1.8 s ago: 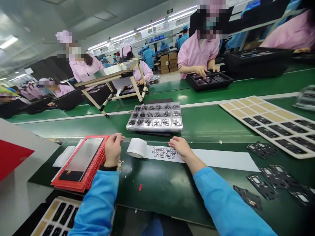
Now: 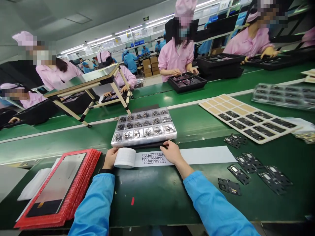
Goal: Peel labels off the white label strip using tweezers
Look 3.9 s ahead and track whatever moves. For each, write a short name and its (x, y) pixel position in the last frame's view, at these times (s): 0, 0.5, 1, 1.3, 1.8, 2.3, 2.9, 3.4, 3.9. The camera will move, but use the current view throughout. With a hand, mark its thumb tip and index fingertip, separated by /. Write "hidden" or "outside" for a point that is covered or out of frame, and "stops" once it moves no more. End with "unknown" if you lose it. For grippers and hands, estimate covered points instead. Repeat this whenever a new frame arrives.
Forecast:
small silver metal component: hidden hidden hidden (161, 159) (166, 158) (168, 158) (169, 158) (168, 158) (163, 154)
right hand: (161, 145)/(163, 144) (161, 146)/(163, 146) (167, 153)/(169, 152) (172, 159)/(169, 160) stops

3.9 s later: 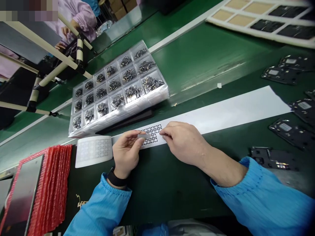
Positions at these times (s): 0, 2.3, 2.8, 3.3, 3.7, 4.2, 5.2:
black tweezers: hidden hidden hidden (212, 192) (157, 132) stops
small silver metal component: (144, 136) hidden hidden hidden hidden hidden (142, 153)
left hand: (143, 138)/(140, 132) (131, 164)/(139, 162) unknown

